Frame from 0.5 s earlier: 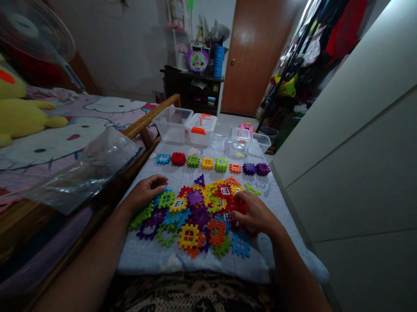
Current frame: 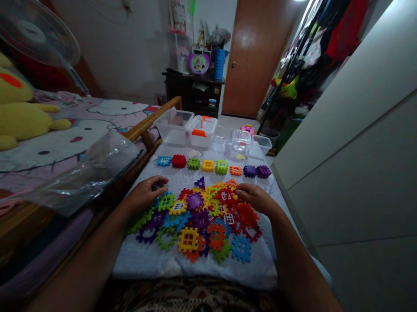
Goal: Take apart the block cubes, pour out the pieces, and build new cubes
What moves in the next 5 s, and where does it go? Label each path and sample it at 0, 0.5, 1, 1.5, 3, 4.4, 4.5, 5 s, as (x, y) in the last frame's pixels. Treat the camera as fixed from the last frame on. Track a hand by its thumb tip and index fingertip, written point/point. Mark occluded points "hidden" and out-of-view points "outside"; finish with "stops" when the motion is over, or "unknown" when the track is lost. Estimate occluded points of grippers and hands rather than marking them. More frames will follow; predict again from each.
red tile with white window: (225, 196) (225, 196) hidden hidden (178, 156) stops
left hand: (170, 188)/(168, 184) (191, 192)/(191, 184) (231, 204)/(229, 193) (227, 202)/(223, 192) (174, 165)/(180, 157) (168, 243)/(173, 201) (170, 236)/(174, 200) (173, 224)/(183, 194)
right hand: (236, 192)/(236, 200) (238, 187)/(233, 184) (245, 184)/(240, 181) (249, 181)/(245, 179) (248, 185)/(245, 183) stops

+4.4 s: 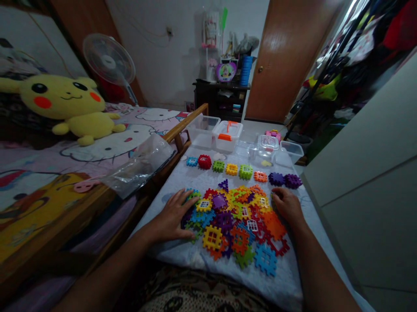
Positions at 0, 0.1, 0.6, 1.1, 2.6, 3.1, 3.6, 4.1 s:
pile of colorful tiles: (228, 222) (228, 222) (229, 220) (228, 216) (224, 210) (222, 209) (223, 207) (222, 206)
left hand: (194, 236)/(199, 199) (195, 230)/(200, 197) (199, 220)/(208, 193) (225, 271)/(240, 230) (251, 253)/(257, 229) (255, 240)/(259, 221) (271, 274)/(277, 254) (264, 257)/(270, 241)

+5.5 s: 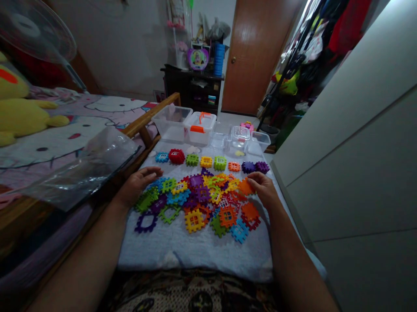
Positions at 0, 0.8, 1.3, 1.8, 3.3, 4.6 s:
solid orange square tile: (246, 187) (241, 189) (242, 188) (242, 188) (241, 187) (233, 165)
orange lattice tile: (250, 211) (250, 211) (249, 212) (259, 198) (242, 192) (233, 167)
left hand: (158, 175)/(160, 171) (162, 176)/(165, 171) (165, 178)/(167, 173) stops
right hand: (246, 180)/(248, 179) (246, 182)/(245, 181) (246, 208)/(249, 199) (259, 196)/(259, 195) (238, 189)/(242, 184) (234, 171)/(232, 160)

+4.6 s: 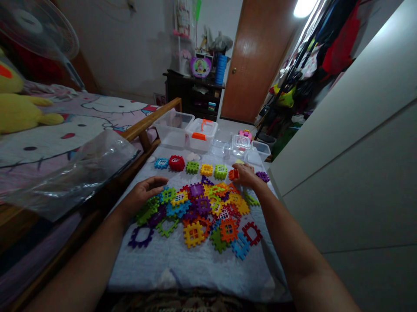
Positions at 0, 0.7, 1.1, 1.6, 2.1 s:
right hand: (235, 181)/(232, 169) (233, 180)/(232, 166) (233, 180)/(232, 164) (242, 205)/(239, 199) (243, 202)/(238, 200)

